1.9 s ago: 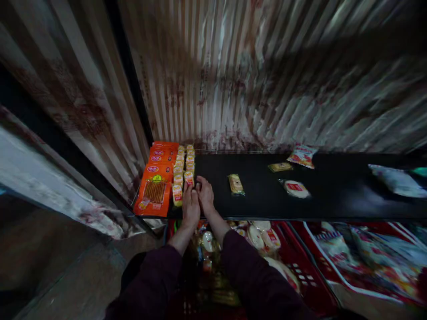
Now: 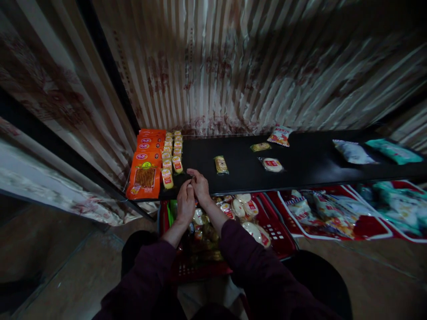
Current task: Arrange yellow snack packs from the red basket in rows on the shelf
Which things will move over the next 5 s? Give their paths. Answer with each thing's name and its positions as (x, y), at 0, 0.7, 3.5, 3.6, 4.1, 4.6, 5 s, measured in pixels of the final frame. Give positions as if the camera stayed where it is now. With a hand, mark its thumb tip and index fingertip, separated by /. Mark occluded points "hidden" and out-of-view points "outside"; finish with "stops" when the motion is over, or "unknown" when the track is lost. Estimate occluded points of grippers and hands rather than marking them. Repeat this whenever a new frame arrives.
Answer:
left hand: (188, 185)/(192, 180) (203, 242)/(208, 237) (196, 239)/(199, 233) (194, 238)/(198, 234) (196, 234)/(195, 233) (200, 236)/(196, 230) (200, 227)/(196, 223)
right hand: (194, 180)/(186, 171) (206, 238)/(197, 231) (208, 245)/(205, 241) (208, 243)/(205, 239) (206, 235)/(204, 234) (210, 229)/(207, 232) (214, 228)/(208, 223)

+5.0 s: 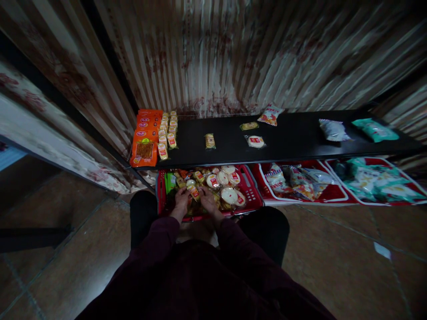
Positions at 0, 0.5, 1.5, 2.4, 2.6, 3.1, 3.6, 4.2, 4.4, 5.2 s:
yellow snack pack with red label: (193, 191) (193, 189) (195, 179) (194, 172) (193, 171) stops
left hand: (191, 189)/(188, 188) (189, 186)/(187, 185) (194, 185)/(191, 177) (192, 177)/(191, 175) (192, 176)/(191, 175) (190, 174)/(189, 173) (189, 176)/(188, 174) (189, 177)/(188, 175) (188, 177)/(188, 176) (192, 174)/(191, 173)
right hand: (202, 190)/(197, 188) (199, 188)/(197, 186) (200, 182)/(199, 180) (196, 177)/(197, 173) (195, 176)/(196, 173) (197, 175)/(195, 171) (198, 176)/(197, 168) (198, 178)/(194, 172) stops

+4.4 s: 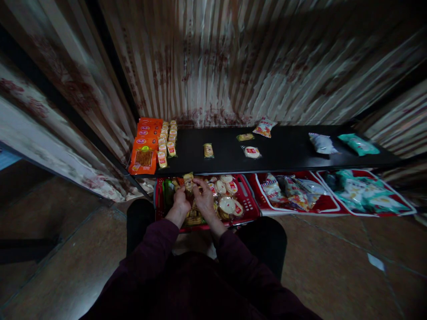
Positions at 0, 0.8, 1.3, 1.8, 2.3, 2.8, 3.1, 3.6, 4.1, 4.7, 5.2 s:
yellow snack pack with red label: (189, 181) (190, 180) (190, 178) (187, 175) (184, 169) (180, 164) (178, 161) (176, 156) stops
left hand: (187, 186)/(187, 184) (191, 183)/(190, 182) (188, 184)/(185, 181) (185, 184)/(183, 178) (180, 177)/(179, 170) (176, 172)/(175, 165) (175, 170)/(174, 164) (177, 165)/(174, 157) (178, 161)/(175, 156) stops
right hand: (195, 185)/(192, 181) (195, 185)/(192, 182) (190, 186)/(191, 181) (190, 183)/(189, 178) (187, 175)/(187, 168) (183, 170)/(183, 163) (181, 167)/(180, 161) (178, 162)/(179, 156) stops

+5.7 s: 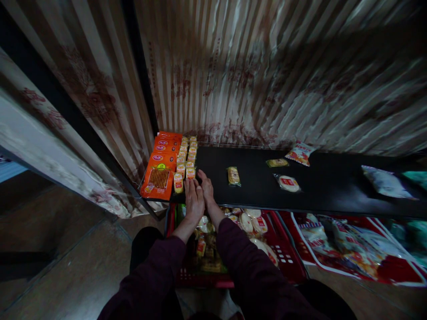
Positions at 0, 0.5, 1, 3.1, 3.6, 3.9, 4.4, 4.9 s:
left hand: (198, 187)/(193, 180) (196, 186)/(192, 179) (197, 187)/(195, 178) (200, 247)/(203, 247) (203, 244)/(202, 245) (202, 246)/(204, 243) (208, 242)/(207, 237) (207, 237)/(210, 229)

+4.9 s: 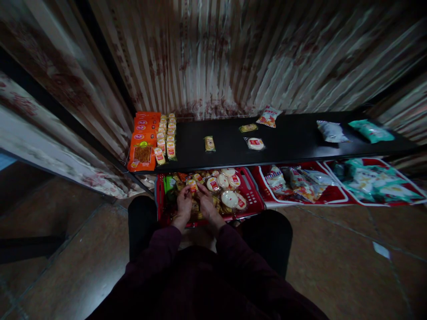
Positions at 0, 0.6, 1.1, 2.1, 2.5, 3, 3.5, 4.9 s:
yellow snack pack with red label: (193, 187) (194, 182) (192, 178) (192, 177) (192, 180) (193, 181) (193, 182) (196, 179)
left hand: (190, 194)/(192, 187) (190, 189)/(191, 181) (193, 184)/(191, 179) (194, 183)/(191, 179) (192, 184)/(190, 181) (192, 186)/(188, 180) (193, 188)/(190, 182) (193, 184)/(191, 180)

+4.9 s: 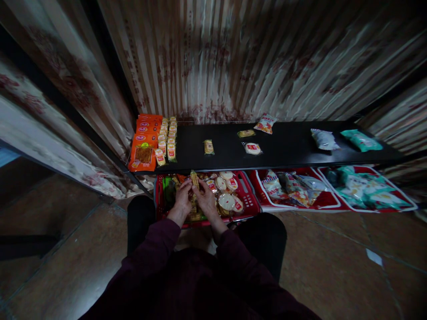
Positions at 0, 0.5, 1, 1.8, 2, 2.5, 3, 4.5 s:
yellow snack pack with red label: (195, 180) (195, 181) (193, 181) (178, 164) (176, 160) (173, 157) stops
left hand: (192, 185)/(190, 181) (191, 188)/(189, 181) (189, 187)/(187, 182) (172, 173)/(173, 166) (170, 170)/(171, 162) stops
right hand: (194, 187)/(196, 180) (197, 185)/(197, 181) (195, 184)/(194, 180) (180, 168)/(180, 163) (178, 164)/(177, 159) stops

